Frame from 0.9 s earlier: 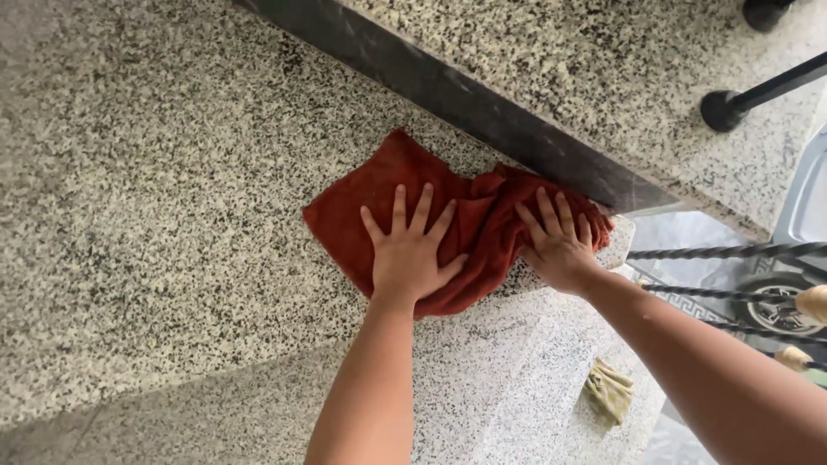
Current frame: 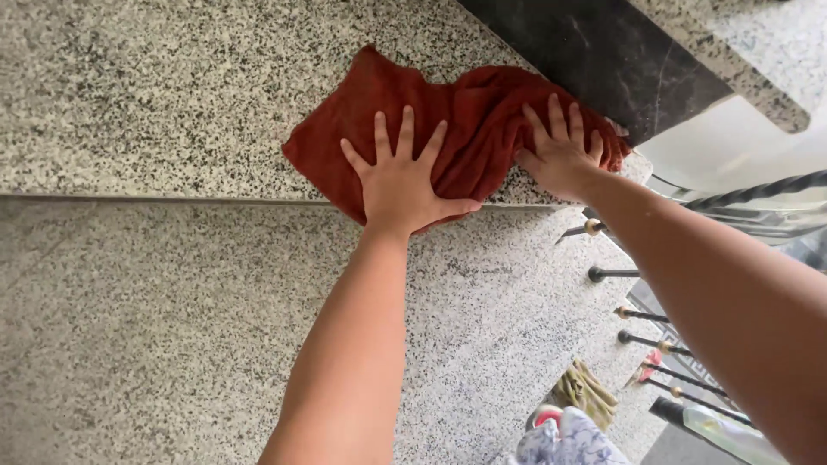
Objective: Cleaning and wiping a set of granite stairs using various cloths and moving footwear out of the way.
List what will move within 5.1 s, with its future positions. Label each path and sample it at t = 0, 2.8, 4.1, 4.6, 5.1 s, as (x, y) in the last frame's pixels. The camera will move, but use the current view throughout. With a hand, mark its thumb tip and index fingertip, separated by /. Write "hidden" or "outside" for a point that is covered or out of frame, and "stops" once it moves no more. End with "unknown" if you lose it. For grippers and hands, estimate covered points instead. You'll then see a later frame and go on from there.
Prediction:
rust-red cloth: (452, 139) (425, 291) (297, 241) (44, 240) outside
left hand: (481, 211)/(442, 124) outside (269, 277)/(250, 226) (22, 286)/outside outside
right hand: (513, 156)/(525, 107) (480, 316)/(471, 279) (294, 267)/(320, 215) (84, 276)/(78, 233) (34, 283)/(33, 242)

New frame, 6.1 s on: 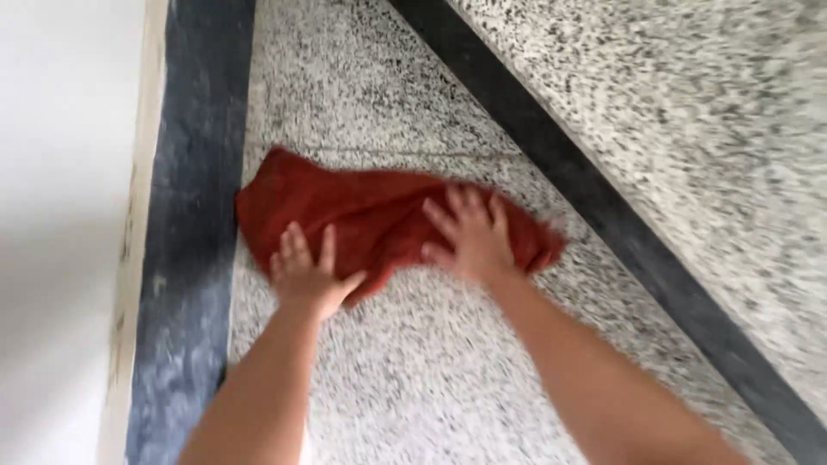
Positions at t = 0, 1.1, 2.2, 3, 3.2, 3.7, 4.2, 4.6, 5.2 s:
rust-red cloth: (385, 222) (368, 89) (445, 165) (726, 464) (725, 463) (675, 418) (384, 368) (375, 463) outside
left hand: (366, 273)/(326, 227) (344, 62)/(296, 23) (461, 166)/(424, 138) outside/(709, 463) outside/(706, 460) (660, 433)/(651, 386) (359, 386)/(336, 349) outside/(311, 462) outside/(631, 460)
right hand: (420, 253)/(426, 205) (401, 143)/(406, 99) (454, 210)/(464, 184) outside/(764, 457) outside/(760, 456) (698, 456)/(734, 429) (438, 408)/(450, 356) outside/(430, 463) outside

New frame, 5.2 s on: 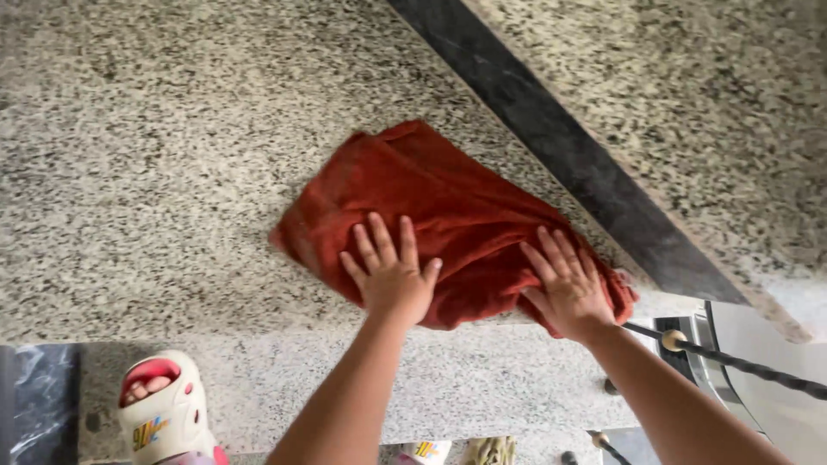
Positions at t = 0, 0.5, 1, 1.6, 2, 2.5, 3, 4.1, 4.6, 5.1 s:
rust-red cloth: (446, 226) (496, 232) (504, 227) (411, 250) (170, 273) (98, 278) (109, 284) (297, 400) (484, 338) (489, 345)
left hand: (436, 259)/(401, 216) (487, 269)/(455, 222) (497, 267)/(462, 216) (403, 330)/(391, 262) (160, 326)/(132, 277) (82, 322)/(37, 278) (86, 320)/(35, 279) (311, 407)/(277, 376) (477, 369)/(466, 329) (479, 368)/(472, 330)
right hand: (522, 290)/(524, 243) (568, 297)/(573, 254) (576, 291)/(582, 248) (451, 297)/(463, 249) (224, 321)/(227, 262) (148, 337)/(138, 266) (162, 340)/(134, 272) (344, 429)/(343, 383) (531, 365)/(541, 329) (534, 370)/(545, 333)

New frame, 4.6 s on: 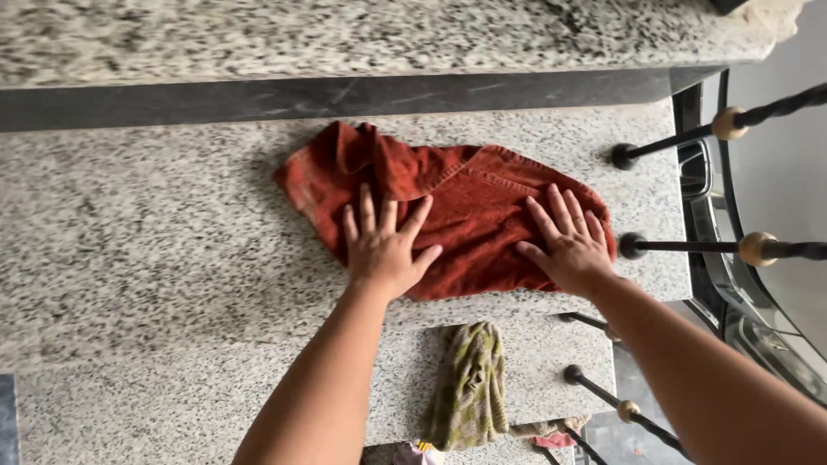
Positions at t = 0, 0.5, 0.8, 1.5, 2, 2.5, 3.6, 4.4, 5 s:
rust-red cloth: (452, 213) (459, 219) (460, 216) (441, 236) (440, 207) (42, 215) (418, 224) (337, 273) outside
left hand: (442, 247)/(426, 197) (446, 249)/(434, 198) (446, 246)/(430, 194) (401, 304)/(386, 253) (53, 334)/outside (67, 331)/outside (63, 329)/outside (168, 338)/(99, 279) outside
right hand: (518, 248)/(530, 201) (523, 249)/(535, 201) (525, 245)/(538, 197) (489, 237)/(540, 214) (415, 170)/(475, 151) outside/(2, 150) (429, 197)/(440, 162) (312, 300)/(325, 254) outside

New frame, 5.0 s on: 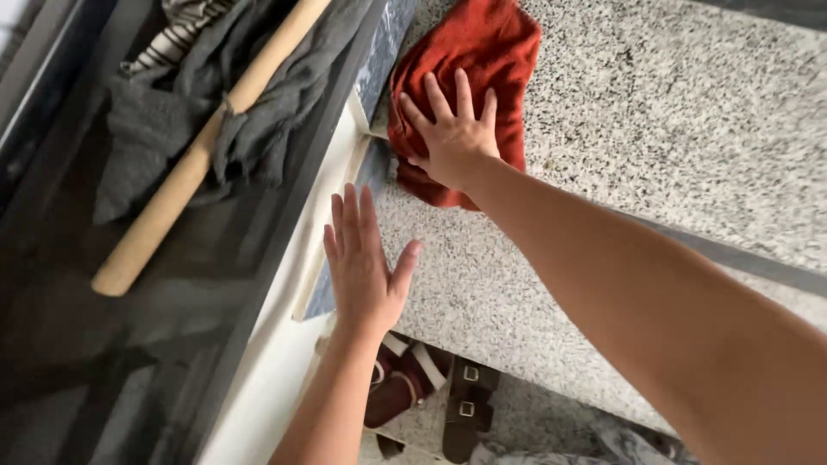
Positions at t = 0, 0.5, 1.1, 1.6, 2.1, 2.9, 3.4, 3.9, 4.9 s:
rust-red cloth: (468, 90) (569, 145) outside outside outside outside outside outside outside
left hand: (419, 243)/(365, 189) (597, 256)/(546, 193) outside outside outside outside outside (819, 243)/(804, 175) (801, 249)/(766, 188)
right hand: (403, 161)/(404, 93) (558, 235)/(533, 179) outside outside outside outside outside outside outside

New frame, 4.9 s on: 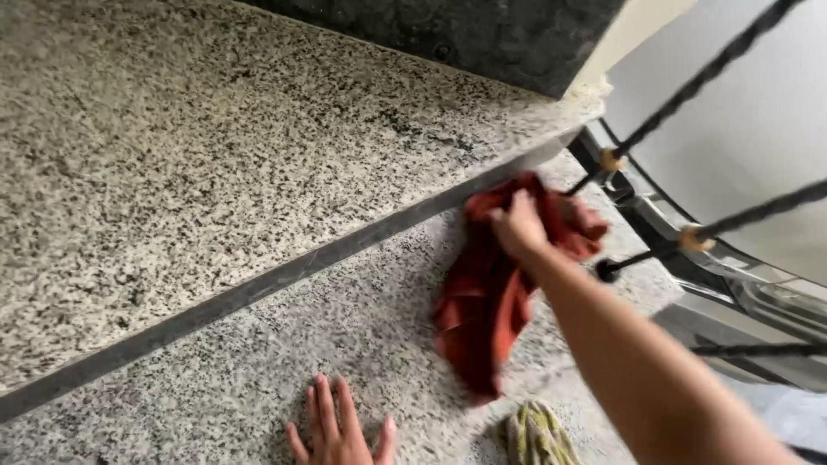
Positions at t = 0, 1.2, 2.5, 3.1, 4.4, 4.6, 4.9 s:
rust-red cloth: (501, 274) (518, 375) outside outside stops
green patterned cloth: (539, 437) (539, 437) (539, 437) (539, 437) (539, 437) (539, 437) outside
left hand: (391, 418)/(341, 383) outside outside outside outside outside outside
right hand: (492, 214)/(516, 194) (515, 423)/(509, 395) outside outside outside outside/(557, 452) outside

